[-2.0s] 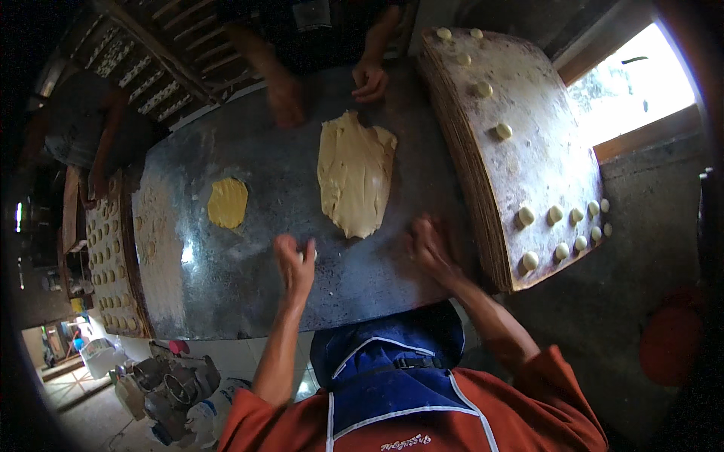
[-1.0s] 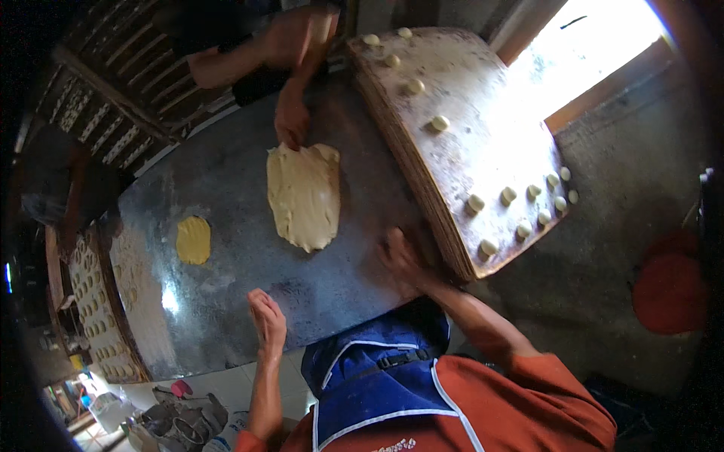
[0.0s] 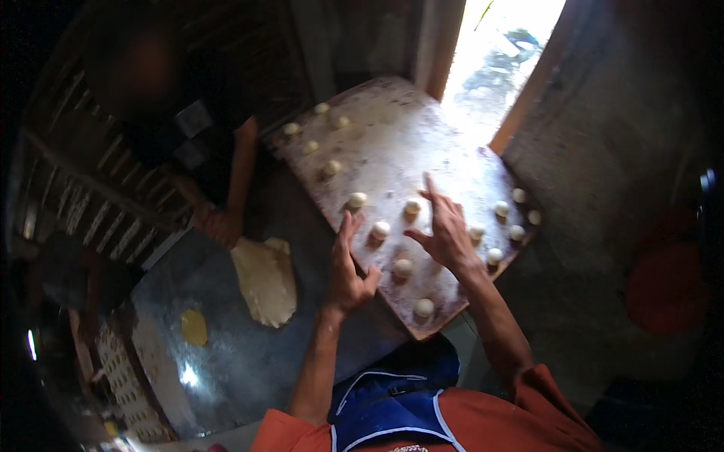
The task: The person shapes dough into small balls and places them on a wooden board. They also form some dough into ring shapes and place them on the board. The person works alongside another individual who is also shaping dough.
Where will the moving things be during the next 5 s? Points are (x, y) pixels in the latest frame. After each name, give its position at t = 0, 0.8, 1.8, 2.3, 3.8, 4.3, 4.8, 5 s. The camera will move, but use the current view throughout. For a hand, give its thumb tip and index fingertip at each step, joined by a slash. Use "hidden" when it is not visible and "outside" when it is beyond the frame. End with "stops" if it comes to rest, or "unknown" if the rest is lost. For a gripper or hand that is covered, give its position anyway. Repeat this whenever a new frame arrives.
small dough ball: hidden hidden (266, 398) (265, 369) (255, 356) (454, 188) stops
small dough ball: hidden hidden (355, 355) (359, 330) (348, 334) (497, 154) (472, 179) (472, 179)
left hand: (369, 265)/(350, 221) (273, 347)/(280, 344) (275, 396)/(270, 394) (270, 361)/(256, 360) (261, 367)/(266, 359) (454, 199)/(455, 151) (271, 339)/(255, 325) (265, 320)/(261, 310)
right hand: (413, 226)/(436, 174) (281, 329)/(287, 334) (338, 358)/(327, 342) (340, 326)/(343, 316) (338, 339)/(339, 328) (483, 174)/(529, 136) (368, 342)/(379, 307) (298, 345)/(297, 342)

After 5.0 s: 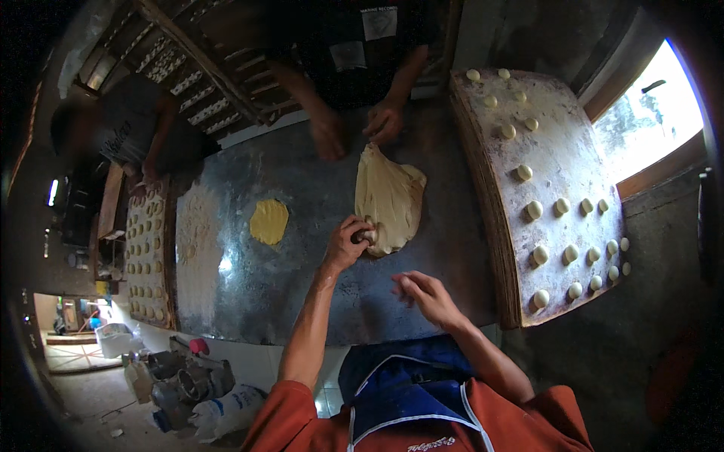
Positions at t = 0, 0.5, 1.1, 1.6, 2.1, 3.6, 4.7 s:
small dough ball: hidden hidden (334, 269) (365, 275) (337, 270) (315, 303) (568, 136)
small dough ball: hidden hidden hidden hidden (419, 264) (440, 297) (577, 168)
left hand: (368, 241)/(371, 228) (370, 243)/(380, 258) (380, 297)/(374, 295) (372, 279)/(373, 256) (347, 268)/(333, 263) (324, 293)/(318, 291) (547, 150)/(552, 105)
right hand: (404, 281)/(398, 278) (377, 262)/(378, 262) (323, 276)/(315, 263) (390, 274)/(394, 258) (414, 270)/(429, 262) (442, 277)/(444, 264) (558, 185)/(602, 156)

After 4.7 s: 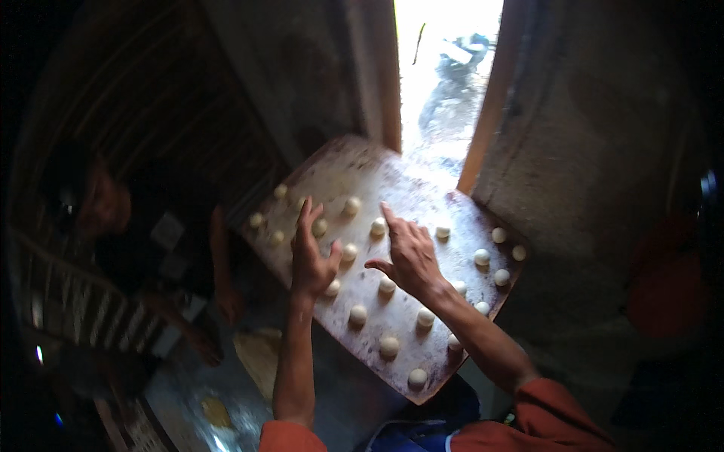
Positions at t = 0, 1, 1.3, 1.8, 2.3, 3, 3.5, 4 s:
large pale dough mass: (258, 357) (271, 358) (276, 362) (277, 356) stops
small dough ball: hidden hidden hidden outside (303, 445) (301, 447) (274, 431) (288, 446)
small dough ball: hidden hidden (342, 451) (356, 427) (366, 408) (361, 402) (363, 365) (380, 389)
left hand: (335, 248)/(307, 209) (296, 388)/(309, 390) (303, 399)/(310, 405) outside (302, 437)/(291, 439) (295, 436)/(289, 439) (280, 435)/(273, 434) (289, 450)/(283, 444)
right hand: (367, 271)/(387, 206) (312, 404)/(318, 401) outside (299, 430)/(300, 426) (343, 414)/(342, 403) (339, 398)/(340, 385) (346, 390)/(345, 376) (356, 396)/(345, 400)

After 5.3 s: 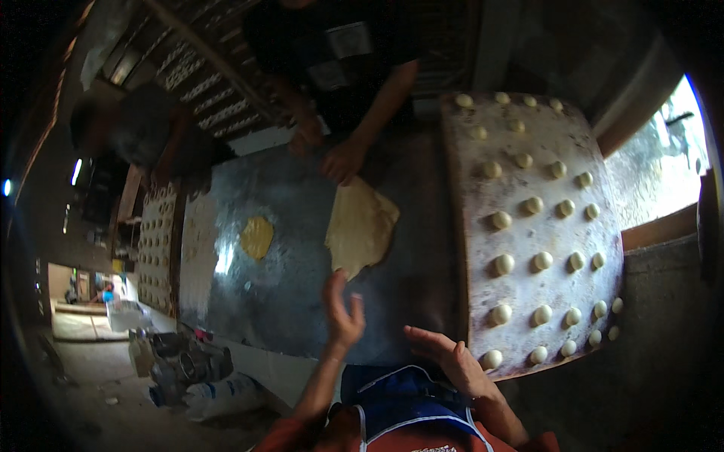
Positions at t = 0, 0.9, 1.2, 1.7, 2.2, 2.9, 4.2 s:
large pale dough mass: (361, 226) (369, 229) (367, 239) (361, 242) (362, 231) stops
small dough ball: hidden hidden hidden (309, 340) (320, 333) (309, 328) (290, 322)
small dough ball: hidden hidden (367, 328) (381, 336) (392, 343) (409, 337) (613, 258)
left hand: (375, 301)/(362, 276) (364, 277)/(372, 290) (355, 285)/(361, 293) (318, 352)/(317, 352) (329, 323)/(317, 319) (313, 316)/(304, 314) (289, 332)/(294, 325)
right hand: (466, 331)/(415, 325) (354, 314)/(362, 314) (325, 341)/(323, 325) (329, 305)/(336, 304) (385, 331)/(392, 319) (391, 327)/(401, 309) (419, 342)/(431, 317)

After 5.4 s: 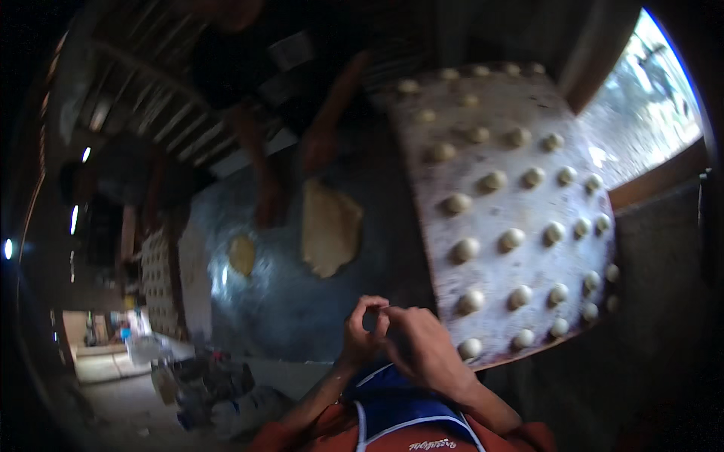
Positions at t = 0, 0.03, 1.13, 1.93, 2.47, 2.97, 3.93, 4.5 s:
large pale dough mass: (330, 227) (330, 227) (325, 240) (313, 246) stops
small dough ball: hidden hidden hidden (283, 348) (300, 336) (290, 306) (279, 335) (332, 260)
small dough ball: hidden hidden hidden (339, 322) (386, 331) (373, 295) (386, 305) (393, 315)
left hand: (386, 314)/(383, 303) (370, 327)/(368, 318) (348, 275)/(356, 289) (285, 347)/(290, 350) (308, 330)/(298, 327) (297, 308)/(290, 307) (284, 331)/(281, 330) (350, 258)/(365, 243)
right hand: (398, 339)/(404, 308) (369, 348)/(364, 319) (348, 313)/(356, 311) (329, 327)/(325, 314) (369, 322)/(375, 319) (361, 308)/(370, 302) (376, 308)/(379, 297) (394, 325)/(391, 317)

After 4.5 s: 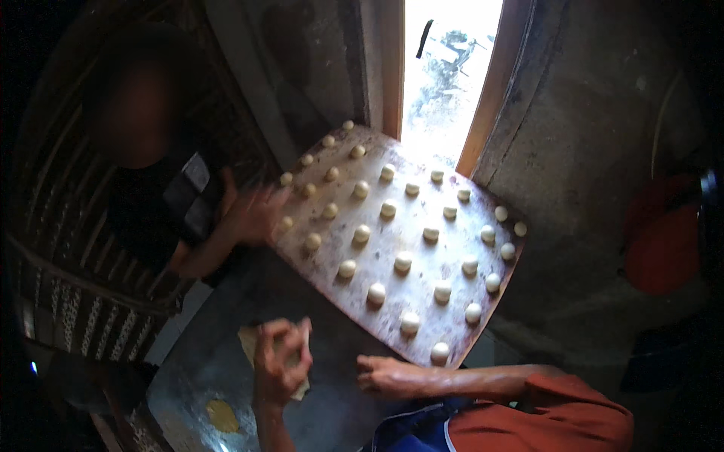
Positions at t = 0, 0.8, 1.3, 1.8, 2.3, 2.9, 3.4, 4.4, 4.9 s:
large pale dough mass: (262, 353) (262, 353) (258, 350) (264, 346) (273, 362) (279, 357) (286, 360) (288, 365) (288, 365)
small dough ball: hidden hidden hidden hidden hidden hidden (340, 400) (284, 436) (330, 440)
small dough ball: hidden hidden hidden hidden hidden (318, 401) (353, 440) (367, 376) (374, 401)
left hand: (303, 348)/(305, 329) (246, 321)/(225, 298) (282, 390)/(264, 380) (287, 382)/(299, 386) (303, 394)/(316, 398) (298, 410)/(332, 416) (318, 373)/(322, 382) (295, 426)/(277, 427) (330, 433)/(316, 435)
right hand: (375, 382)/(368, 377) (377, 260)/(386, 204) (304, 411)/(305, 404) (301, 398)/(312, 398) (317, 415)/(314, 411) (303, 394)/(308, 404) (341, 438)/(343, 437) (357, 384)/(354, 371) (370, 403)/(366, 386)

